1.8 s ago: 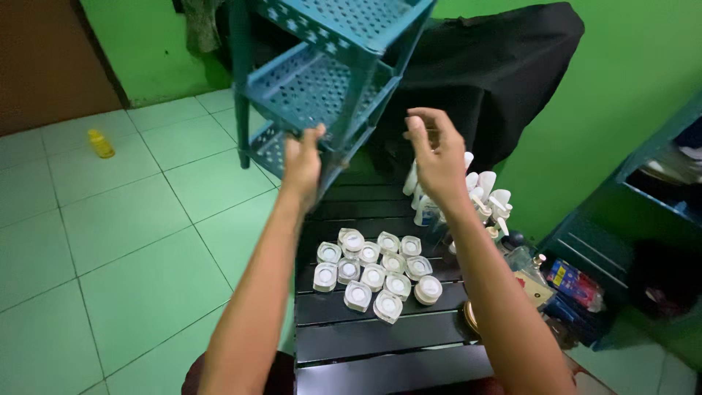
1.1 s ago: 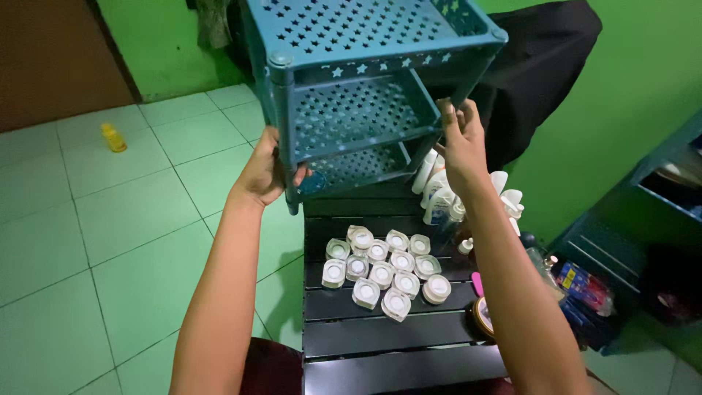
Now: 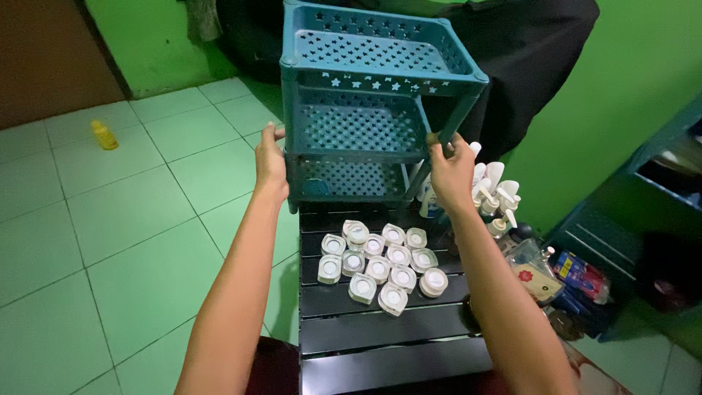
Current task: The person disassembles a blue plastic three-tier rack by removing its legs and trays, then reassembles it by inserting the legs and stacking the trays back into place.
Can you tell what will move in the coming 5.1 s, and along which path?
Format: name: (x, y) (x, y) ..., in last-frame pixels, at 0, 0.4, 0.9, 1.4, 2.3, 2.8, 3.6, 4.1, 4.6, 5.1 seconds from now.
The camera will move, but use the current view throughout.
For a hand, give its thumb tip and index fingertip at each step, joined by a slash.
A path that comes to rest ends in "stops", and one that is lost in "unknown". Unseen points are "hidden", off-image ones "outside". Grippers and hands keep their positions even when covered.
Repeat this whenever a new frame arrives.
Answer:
blue plastic tray with four legs: (375, 57) (376, 58) (371, 33) (397, 26) (413, 23) (412, 24) (388, 26) (388, 26) (378, 27) (380, 32)
blue plastic two-tier rack section: (356, 148) (358, 147) (350, 137) (343, 123) (340, 118) (334, 120) (326, 122) stops
left hand: (268, 126)/(290, 131) (282, 177)/(283, 182) (362, 147)/(337, 154) (353, 152)/(307, 177) (325, 160)/(308, 160) (319, 164)/(304, 162) (313, 167)/(297, 162) (314, 171)/(298, 167) stops
right hand: (432, 141)/(431, 137) (428, 139)/(429, 142) (424, 127)/(425, 130) (425, 118)/(426, 122) (411, 117)/(416, 119) (411, 112)/(412, 112) (408, 123)/(421, 107) (416, 119)/(420, 111) (412, 122)/(411, 109) (413, 127)/(419, 119)

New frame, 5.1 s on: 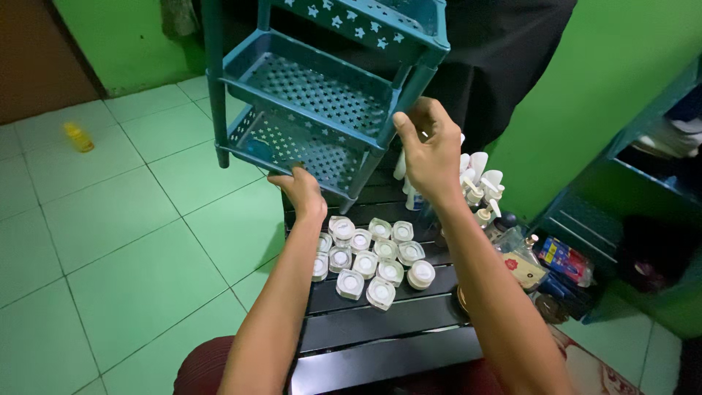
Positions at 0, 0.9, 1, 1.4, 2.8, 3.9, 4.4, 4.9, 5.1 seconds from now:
blue plastic tray with four legs: (360, 18) (362, 18) (362, 18) (341, 18) (362, 48) (375, 55) (375, 63) stops
blue plastic two-tier rack section: (305, 116) (307, 119) (307, 118) (304, 122) (343, 148) (353, 151) (354, 161) stops
left hand: (296, 169)/(277, 163) (297, 168)/(280, 166) (296, 168)/(276, 165) (300, 166)/(283, 163) (313, 165)/(318, 172) (314, 179)/(314, 169) (312, 190)/(311, 180) (311, 194)/(308, 182) (312, 194)/(313, 185)
right hand: (396, 116)/(402, 107) (400, 112)/(402, 94) (401, 112)/(404, 96) (402, 116)/(402, 94) (416, 134)/(420, 126) (414, 140)/(423, 138) (417, 152)/(424, 149) stops

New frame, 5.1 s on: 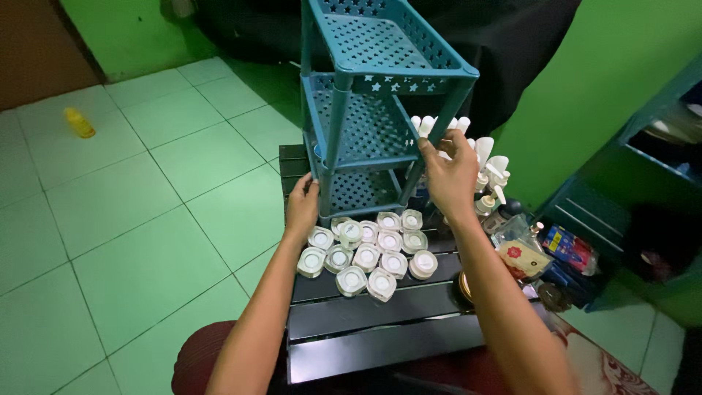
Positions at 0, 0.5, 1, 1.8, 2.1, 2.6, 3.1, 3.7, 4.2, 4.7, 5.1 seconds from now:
blue plastic tray with four legs: (378, 48) (381, 47) (379, 46) (380, 50) (382, 50) (385, 50) (384, 51) (386, 47) (395, 35) (446, 37) (451, 37)
blue plastic two-tier rack section: (359, 149) (362, 148) (365, 150) (366, 152) (366, 154) (368, 154) (367, 155) (368, 151) (369, 150) (360, 144) (344, 137)
left hand: (316, 180)/(317, 171) (283, 170)/(295, 160) (358, 156)/(333, 143) (346, 155)/(336, 151) (346, 155)/(334, 151) (347, 157)/(336, 151) (347, 157)/(335, 150) (349, 154)/(338, 150) (350, 154)/(338, 152) (353, 158)/(333, 153) (364, 157)/(342, 154)
right hand: (421, 141)/(430, 137) (423, 141)/(430, 136) (422, 141)/(430, 138) (416, 142)/(428, 132) (415, 125)/(424, 137) (430, 126)/(443, 125) (421, 128)/(485, 78) (421, 101)/(436, 70) (425, 92)/(448, 70) (473, 102)/(505, 81) (476, 105)/(508, 83)

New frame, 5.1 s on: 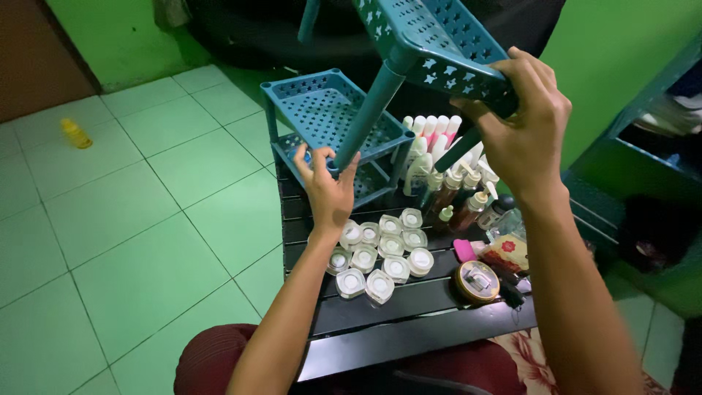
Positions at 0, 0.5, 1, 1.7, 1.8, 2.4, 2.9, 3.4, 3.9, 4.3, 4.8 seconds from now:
blue plastic tray with four legs: (433, 38) (422, 48) (435, 45) (439, 48) (438, 47) (416, 52) (452, 38) (449, 65) (411, 168) (402, 207) (324, 224)
blue plastic two-tier rack section: (335, 137) (335, 140) (336, 134) (348, 141) (349, 140) (351, 138) (352, 145) stops
left hand: (356, 157)/(334, 155) (367, 159)/(351, 150) (383, 161)/(363, 150) (407, 166)/(389, 154) (399, 168)/(384, 147) (398, 180)/(376, 148) (311, 147)/(288, 130) (298, 178)/(264, 113) (282, 218)/(326, 163) (294, 233)/(322, 215) (313, 303)/(309, 290)
right hand: (460, 103)/(490, 81) (449, 109)/(476, 90) (458, 108)/(483, 85) (462, 108)/(489, 83) (460, 110)/(489, 83) (444, 111)/(470, 85) (466, 106)/(491, 91) (515, 125)/(506, 116) (491, 202)/(471, 199) (502, 230)/(475, 231) (426, 275)/(407, 262)

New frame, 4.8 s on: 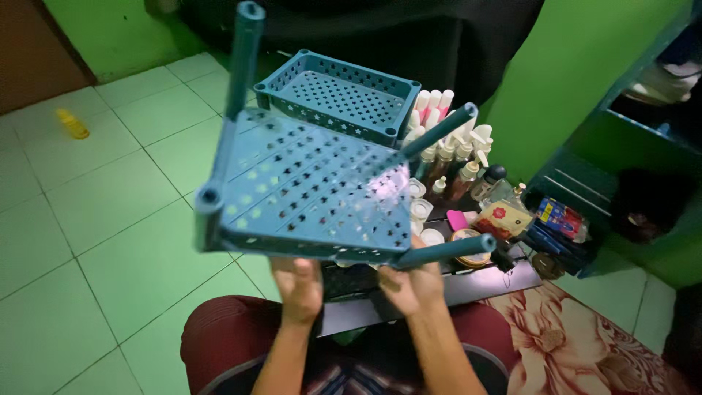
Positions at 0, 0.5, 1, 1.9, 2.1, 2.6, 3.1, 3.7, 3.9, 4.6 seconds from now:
blue plastic tray with four legs: (315, 189) (287, 204) (252, 189) (241, 190) (230, 189) (244, 198) (243, 197) (254, 199) (254, 199) (248, 196)
blue plastic two-tier rack section: (340, 108) (340, 108) (340, 108) (340, 108) (317, 104) (319, 105) (325, 108) (328, 110) stops
left hand: (306, 259)/(303, 250) (316, 266)/(319, 255) (250, 242)/(265, 215) (240, 246)/(262, 227) (224, 242)/(252, 227) (231, 250)/(254, 235) (231, 244)/(255, 224) (243, 247)/(267, 242) (244, 244)/(268, 232) (231, 247)/(257, 241)
right hand: (411, 233)/(393, 222) (383, 247)/(366, 233) (372, 193)/(394, 169) (371, 169)/(381, 163) (374, 162)/(384, 156) (379, 154)/(386, 137) (392, 153)/(393, 139) (390, 150)/(399, 135) (394, 148)/(404, 135) (366, 250)/(387, 212)

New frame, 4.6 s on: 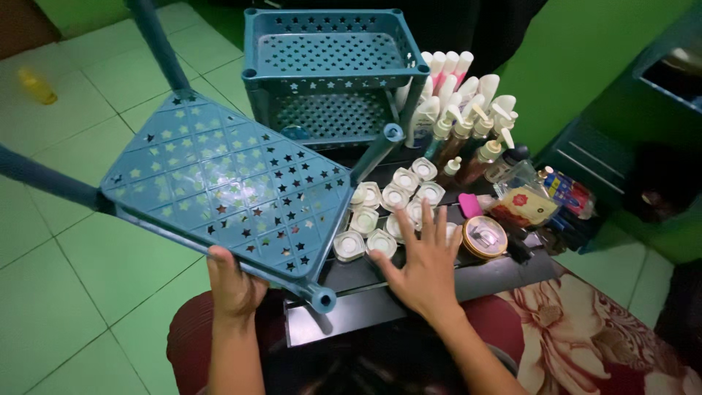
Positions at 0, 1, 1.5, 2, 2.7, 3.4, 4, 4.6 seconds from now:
blue plastic tray with four legs: (233, 189) (236, 189) (277, 174) (312, 124) (292, 84) (295, 59) (297, 73) (318, 90)
left hand: (214, 251)/(246, 240) (222, 253)/(252, 236) (259, 226)/(288, 227) (346, 217)/(348, 197) (339, 181)/(327, 142) (323, 175)/(325, 157) (323, 178)/(323, 149) (329, 184)/(328, 152)
right hand: (373, 250)/(398, 206) (394, 215)/(423, 181) (444, 201)/(455, 165) (476, 143)/(457, 150) (447, 186)/(435, 207) (410, 196)/(420, 217) (405, 193)/(424, 234) (372, 252)/(408, 252)

